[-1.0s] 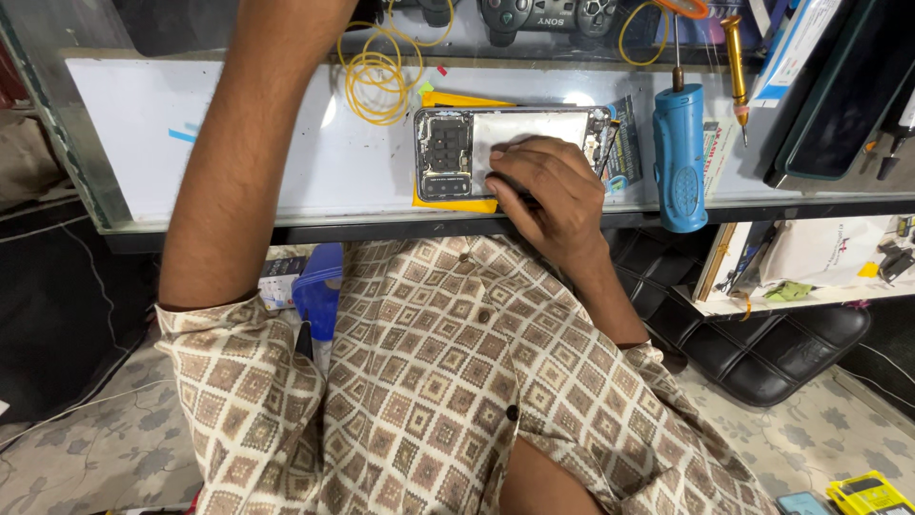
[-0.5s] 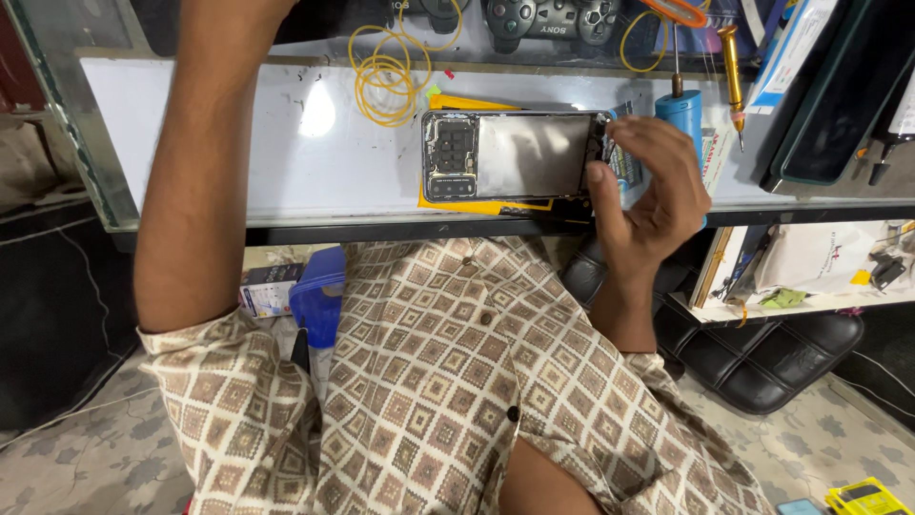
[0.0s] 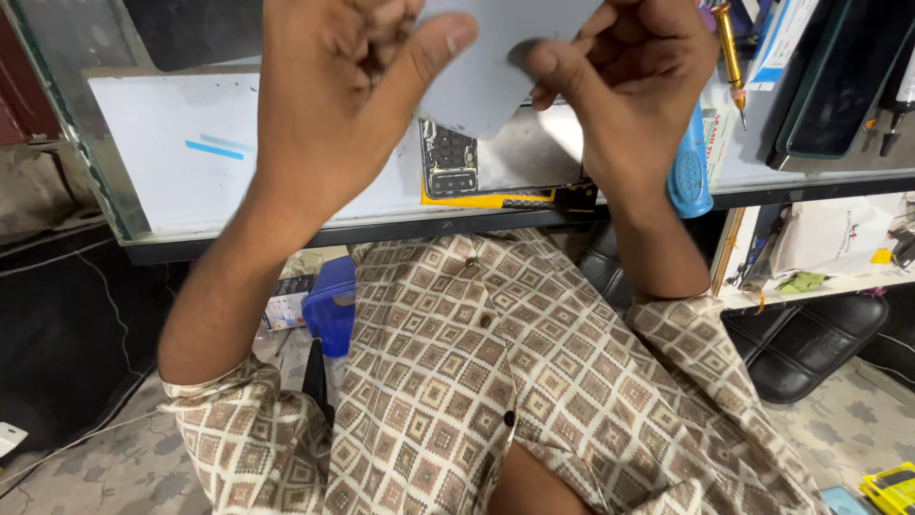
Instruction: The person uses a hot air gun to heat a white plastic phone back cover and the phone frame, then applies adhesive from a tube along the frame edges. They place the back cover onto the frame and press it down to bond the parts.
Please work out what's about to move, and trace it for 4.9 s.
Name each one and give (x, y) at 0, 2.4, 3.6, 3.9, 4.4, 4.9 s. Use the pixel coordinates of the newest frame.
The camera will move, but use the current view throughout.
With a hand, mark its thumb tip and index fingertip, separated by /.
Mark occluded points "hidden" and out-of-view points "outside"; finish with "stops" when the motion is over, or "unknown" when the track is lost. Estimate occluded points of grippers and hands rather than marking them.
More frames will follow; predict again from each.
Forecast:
white plastic phone back cover: (493, 50) outside (497, 49) (496, 70) (485, 67) (479, 68)
blue rotary tool with metal rod: (688, 160) (688, 160) (662, 130) (647, 117) (618, 129) (614, 133)
left hand: (455, 27)/(377, 70) outside (497, 22)/(444, 38) (509, 52)/outside (503, 49)/(510, 5) (489, 54)/(506, 4)
right hand: (545, 44)/outside (646, 112)/(733, 50) (622, 147)/(665, 75) (606, 136)/(646, 54) (588, 150)/(616, 77) (587, 155)/(615, 83)

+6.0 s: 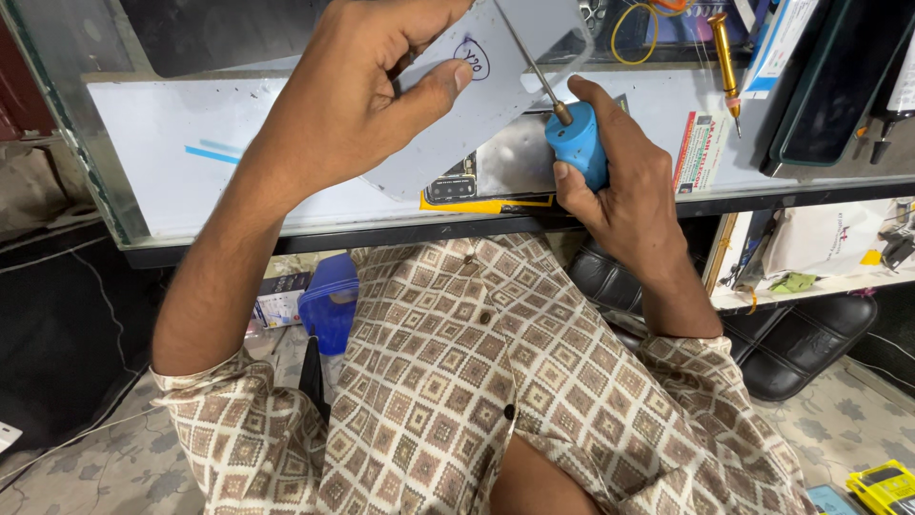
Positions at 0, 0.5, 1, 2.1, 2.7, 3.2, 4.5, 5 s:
white plastic phone back cover: (457, 86) (456, 88) (454, 93) (505, 105) (489, 183) (486, 57) (504, 90) (506, 89)
blue rotary tool with metal rod: (579, 145) (569, 150) (554, 161) (658, 123) (622, 142) (602, 209) (593, 249) (582, 250)
left hand: (474, 69)/(457, 55) (474, 67)/(429, 82) (473, 89)/(405, 87) (462, 112)/(437, 69) (445, 201)/(476, 171) (439, 132)/(466, 27) (509, 98)/(549, 28) (513, 98)/(553, 25)
right hand: (562, 161)/(581, 84) (550, 167)/(566, 90) (535, 176)/(549, 101) (600, 129)/(645, 74) (572, 174)/(603, 105) (589, 225)/(597, 160) (578, 254)/(597, 195) (570, 256)/(587, 191)

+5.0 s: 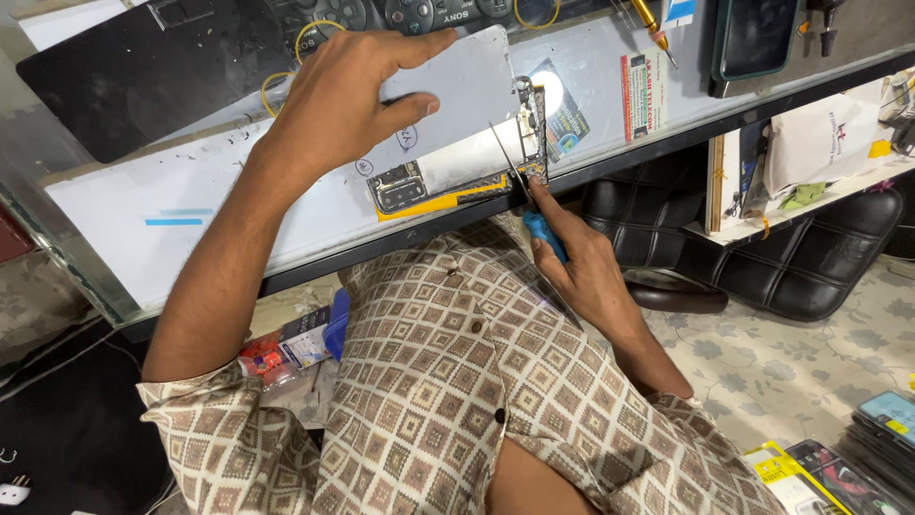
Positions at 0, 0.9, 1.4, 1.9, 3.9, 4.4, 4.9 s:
white plastic phone back cover: (426, 100) (433, 101) (432, 102) (437, 104) hidden hidden (340, 61)
blue rotary tool with metal rod: (543, 235) (527, 240) (512, 247) (500, 251) (429, 197) (422, 196) (553, 185)
right hand: (539, 243)/(539, 176) (523, 248)/(519, 177) (508, 255)/(498, 186) (500, 261)/(483, 193) (417, 212)/(409, 171) (418, 214)/(402, 168) (506, 187)/(531, 151)

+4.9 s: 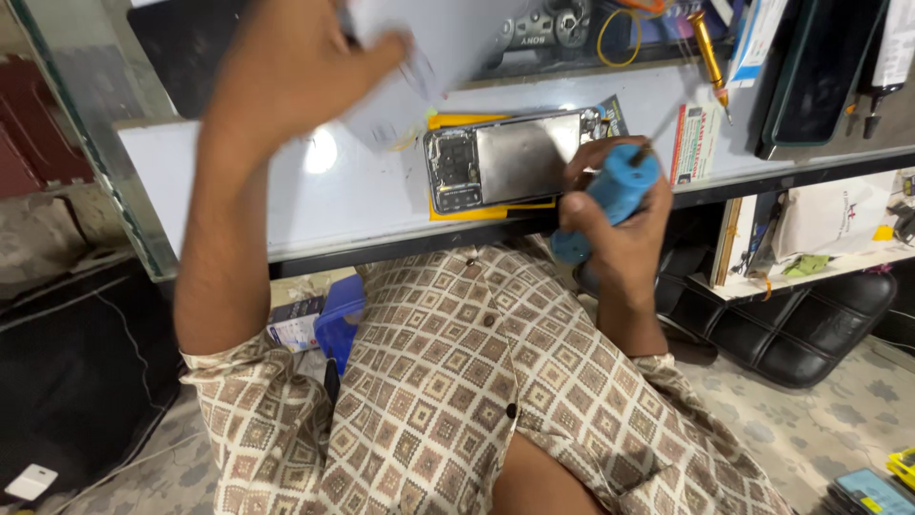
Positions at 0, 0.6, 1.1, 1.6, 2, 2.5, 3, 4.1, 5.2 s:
white plastic phone back cover: (436, 50) (540, 167) (442, 86) (470, 115) (476, 138) (477, 142) (476, 141) (484, 130) (472, 138)
blue rotary tool with metal rod: (608, 200) (637, 205) (604, 213) (578, 196) (570, 184) (567, 187) (555, 191) (538, 190) (532, 191)
left hand: (408, 59)/outside (499, 179)/(502, 77) (455, 130)/(420, 72) (466, 143)/(462, 50) (480, 159)/(492, 39) (475, 166)/(488, 60) (472, 164)/(480, 62) (476, 157)/(468, 60) (466, 166)/(463, 71)
right hand: (563, 195)/(589, 165) (604, 180)/(639, 164) (610, 203)/(604, 154) (565, 211)/(576, 140) (555, 194)/(567, 125) (552, 201)/(567, 131) (541, 205)/(556, 133) (524, 205)/(548, 131) (521, 207)/(539, 132)

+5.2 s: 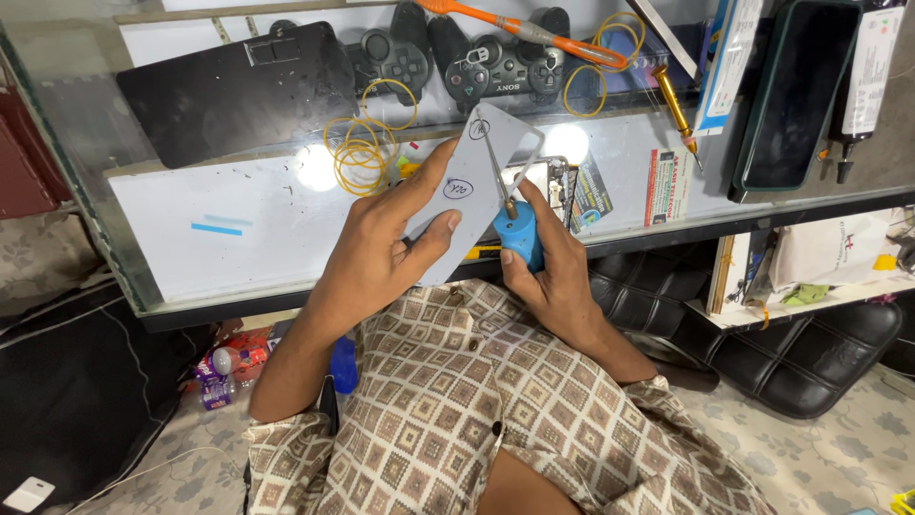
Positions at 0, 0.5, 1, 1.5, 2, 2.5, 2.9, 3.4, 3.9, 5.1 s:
white plastic phone back cover: (460, 196) (457, 197) (453, 202) (453, 188) (474, 224) (434, 166) (455, 243) (452, 179) (325, 127) (401, 90)
blue rotary tool with metal rod: (519, 236) (515, 237) (515, 239) (523, 246) (581, 230) (594, 233) (582, 236) (570, 226) (539, 260) (557, 253)
left hand: (455, 220)/(451, 138) (452, 221)/(446, 140) (442, 226)/(440, 145) (448, 213)/(433, 136) (437, 256)/(444, 203) (405, 187)/(371, 141) (446, 237)/(455, 178) (352, 335)/(318, 128) (317, 136)/(418, 80) (394, 97)/(490, 47)
right hand: (509, 251)/(525, 182) (504, 253)/(521, 183) (502, 255)/(518, 184) (509, 260)/(527, 192) (554, 215)/(595, 185) (637, 205)/(620, 178) (570, 240)/(591, 182) (566, 195)/(598, 154) (540, 266)/(517, 205) (544, 268)/(554, 202)

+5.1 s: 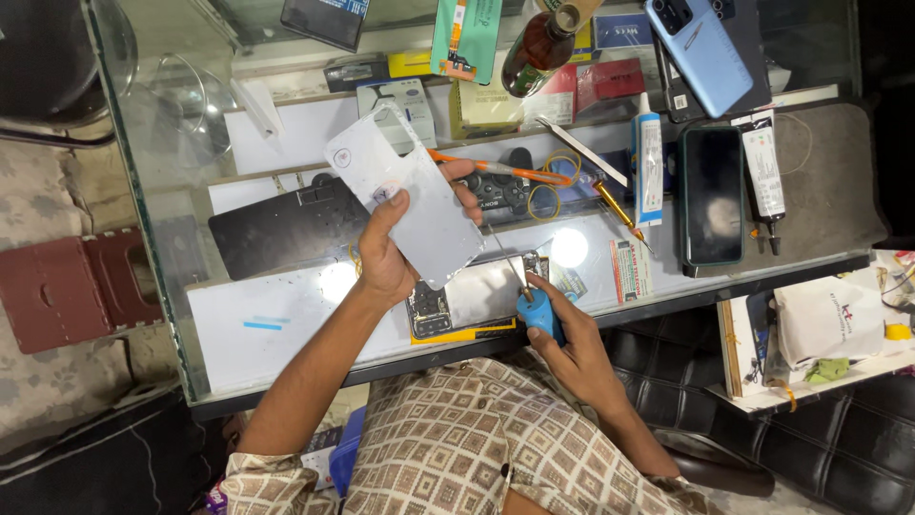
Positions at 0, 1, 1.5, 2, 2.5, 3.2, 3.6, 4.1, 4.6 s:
white plastic phone back cover: (406, 195) (422, 187) (410, 185) (412, 197) (430, 199) stops
blue rotary tool with metal rod: (539, 315) (531, 324) (542, 317) (547, 296) (571, 294) (563, 295) (563, 296) (555, 304) (553, 305)
left hand: (400, 196)/(464, 168) (444, 202)/(476, 177) (395, 179)/(467, 171) (419, 191)/(457, 169) (443, 200)/(458, 191) (454, 205)/(447, 187) (454, 205)/(449, 181) stops
right hand: (530, 329)/(531, 274) (520, 336)/(524, 284) (532, 330)/(541, 278) (539, 308)/(541, 253) (563, 304)/(562, 249) (554, 309)/(549, 254) (552, 310)/(548, 257) (549, 317)/(541, 266) (546, 318)/(540, 266)

